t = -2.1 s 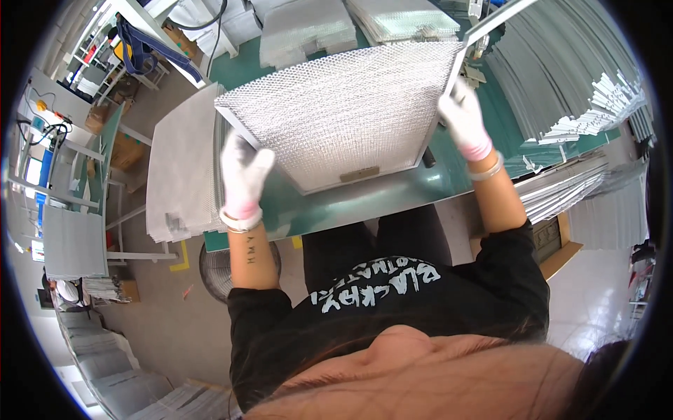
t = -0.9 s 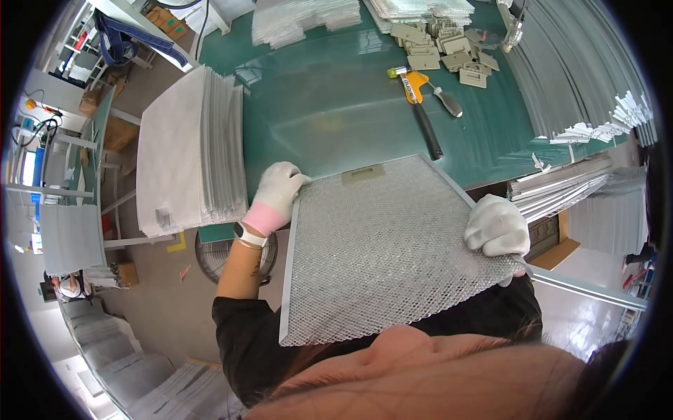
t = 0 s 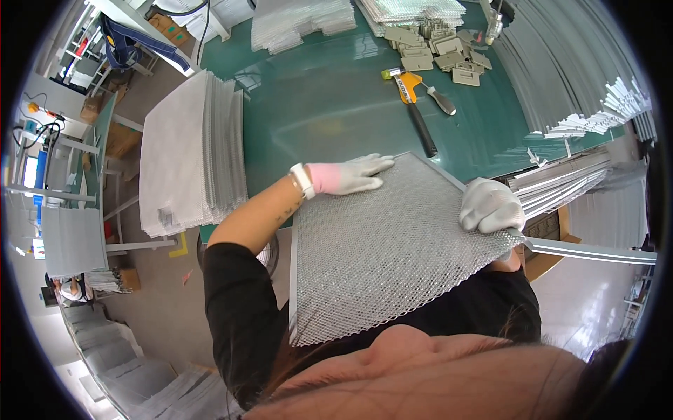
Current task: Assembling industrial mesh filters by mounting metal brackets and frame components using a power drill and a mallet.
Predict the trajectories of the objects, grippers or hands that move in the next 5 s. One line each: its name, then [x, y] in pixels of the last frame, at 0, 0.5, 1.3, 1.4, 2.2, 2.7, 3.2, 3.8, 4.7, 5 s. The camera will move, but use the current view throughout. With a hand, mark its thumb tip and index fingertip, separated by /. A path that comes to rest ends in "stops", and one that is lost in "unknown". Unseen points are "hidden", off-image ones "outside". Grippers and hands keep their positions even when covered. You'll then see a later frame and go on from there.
framed metal mesh filter: [387, 244] [370, 170] [335, 119] [341, 115] [339, 129] [331, 135] [317, 141] [316, 134] [315, 141] [320, 156]
left hand: [379, 182]/[391, 162] [261, 206]/[299, 167] [233, 128]/[222, 113] [234, 124]/[223, 110] [245, 121]/[231, 102] [256, 130]/[249, 110] [235, 116]/[173, 120] [212, 117]/[196, 109] [228, 125]/[194, 118] [235, 129]/[198, 122]
right hand: [515, 263]/[482, 235] [472, 115]/[469, 127] [436, 52]/[429, 37] [441, 44]/[446, 13] [367, 67]/[288, 57] [361, 84]/[297, 70] [343, 83]/[273, 82] [339, 77]/[272, 71] [337, 85]/[281, 69] [291, 97]/[251, 91]

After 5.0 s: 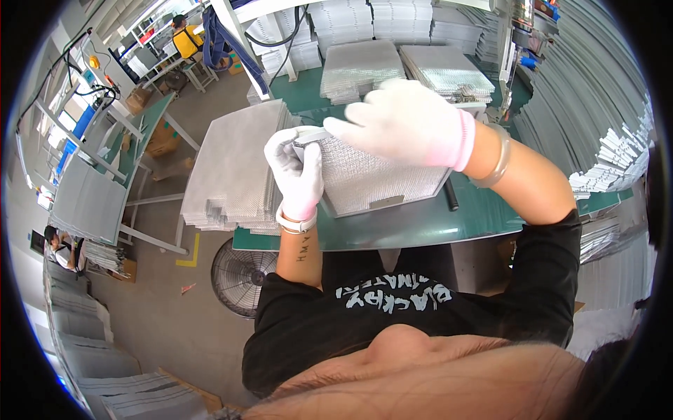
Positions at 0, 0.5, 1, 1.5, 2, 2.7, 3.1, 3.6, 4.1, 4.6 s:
framed metal mesh filter: [379, 178] [381, 175] [446, 135] [370, 135] [386, 132] [419, 137] [419, 139] [412, 124] stops
mallet with black handle: [450, 194] [450, 194] [445, 174] [532, 186] [535, 143] [501, 187] [508, 187] stops
orange power drill with screw feeder: [520, 26] [520, 26] [520, 26] [520, 26] [520, 26] [520, 26] outside [561, 35] [552, 42] [547, 43]
left hand: [314, 147]/[289, 131] [314, 147]/[292, 132] [425, 114]/[449, 100] [456, 164]/[479, 145] [469, 138]/[467, 94] [482, 161]/[477, 158] [480, 158]/[479, 150] [485, 150]/[480, 137] [489, 147]/[481, 140] [488, 149]/[482, 141]
right hand: [370, 131]/[346, 119] [363, 135]/[363, 124] [451, 193]/[458, 177] [540, 230]/[542, 201] [551, 201]/[551, 159] [505, 207]/[503, 185] outside outside outside outside/[531, 4]

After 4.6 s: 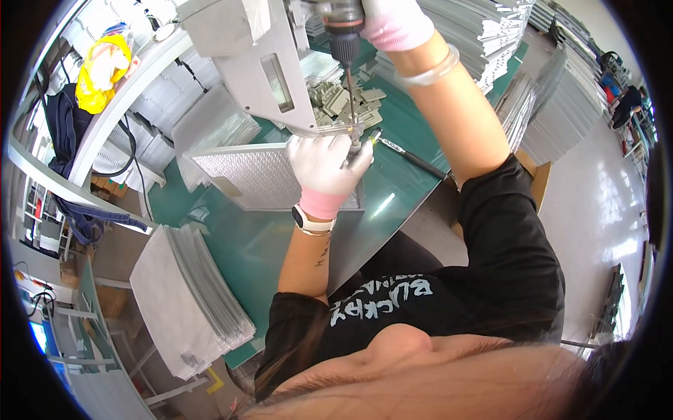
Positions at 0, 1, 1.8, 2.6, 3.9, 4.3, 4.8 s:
framed metal mesh filter: [271, 178] [292, 204] [323, 238] [395, 254] [432, 266] stops
orange power drill with screw feeder: [342, 19] [333, 59] [371, 28] [392, 69] [441, 150] [455, 129] [435, 154]
left hand: [366, 142]/[355, 141] [369, 148]/[360, 141] [353, 305]/[348, 304] [364, 237]/[350, 235] [418, 265]/[413, 245] [414, 265]/[410, 245] [414, 271]/[409, 251]
right hand: outside outside outside outside/[380, 1] [451, 145]/[390, 110] [496, 53]/[454, 28] [489, 94]/[427, 83]

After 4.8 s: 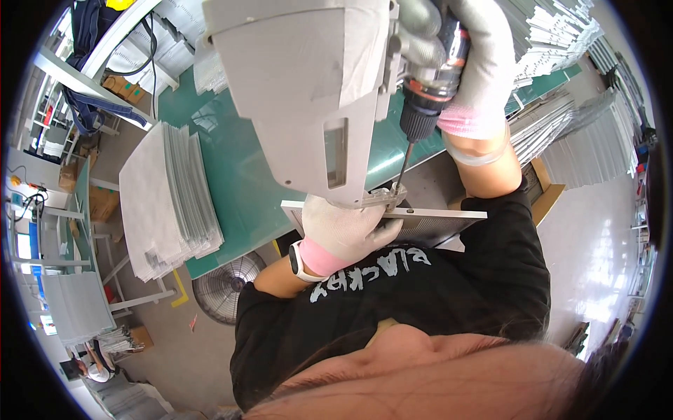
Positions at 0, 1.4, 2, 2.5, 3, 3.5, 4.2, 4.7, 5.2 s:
framed metal mesh filter: [408, 223] [350, 177] [297, 125] [338, 164] outside hidden hidden hidden hidden
orange power drill with screw feeder: [433, 68] [440, 10] outside outside stops
fine notched mesh sheet: [150, 202] [150, 202] [150, 202] [150, 202] [150, 202] [151, 199] [149, 201] [204, 132] [288, 132]
left hand: [392, 219]/[392, 196] [331, 113]/[314, 111] [250, 56]/[234, 64] [328, 85]/[311, 76] [148, 200]/[113, 205] [181, 228]/[159, 239] [141, 244]/[127, 240] [228, 233]/[194, 202] [224, 90]/[210, 87]

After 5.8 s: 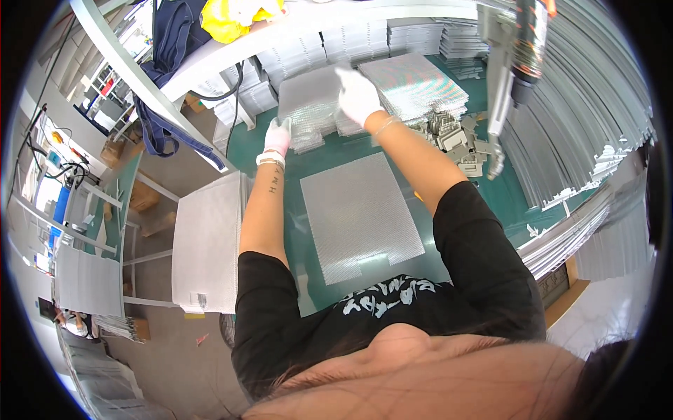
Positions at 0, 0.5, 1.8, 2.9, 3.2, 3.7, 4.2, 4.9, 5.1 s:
coarse notched mesh sheet: [313, 100] [330, 103] [324, 103] [344, 194] [345, 181] [355, 205] [359, 211] [376, 224] [376, 224]
left hand: [296, 116]/[285, 116] [289, 111]/[281, 100] [277, 157]/[274, 139] [331, 264]/[314, 252] [329, 252]/[311, 241] [336, 268]/[316, 258] [338, 261]/[318, 249] [333, 260]/[316, 241] [341, 262]/[332, 240]
right hand: [351, 90]/[351, 74] [354, 99]/[363, 86] [399, 123]/[391, 101] [411, 242]/[418, 211] [411, 232]/[420, 202] [412, 251]/[418, 222] [409, 248]/[416, 222] [414, 227]/[416, 208] [411, 121]/[423, 116]

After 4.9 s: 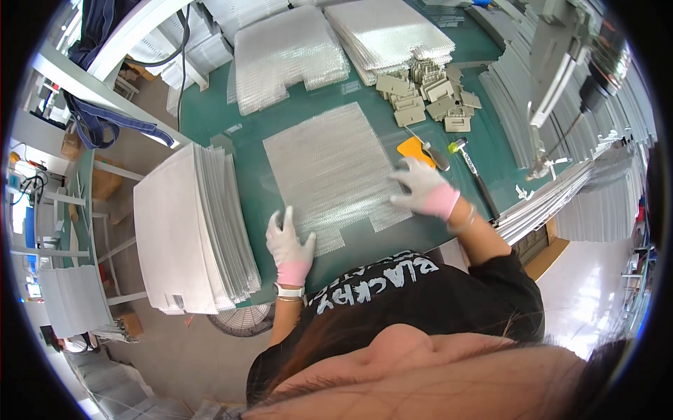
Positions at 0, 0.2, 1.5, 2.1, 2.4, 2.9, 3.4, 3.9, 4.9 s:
shiny notched mesh sheet: [387, 28] [398, 27] [302, 66] outside [350, 4] [375, 1] [364, 26] [350, 8] [391, 5]
left hand: [308, 232]/[286, 213] [317, 233]/[304, 209] [367, 151]/[362, 124] [340, 21]/[338, 11] [321, 31]/[318, 22] [321, 10]/[318, 1] [312, 80]/[308, 59] [313, 53]/[312, 43] [329, 24]/[321, 10]
right hand: [396, 189]/[396, 167] [387, 68]/[400, 62] [395, 170]/[420, 127] unknown

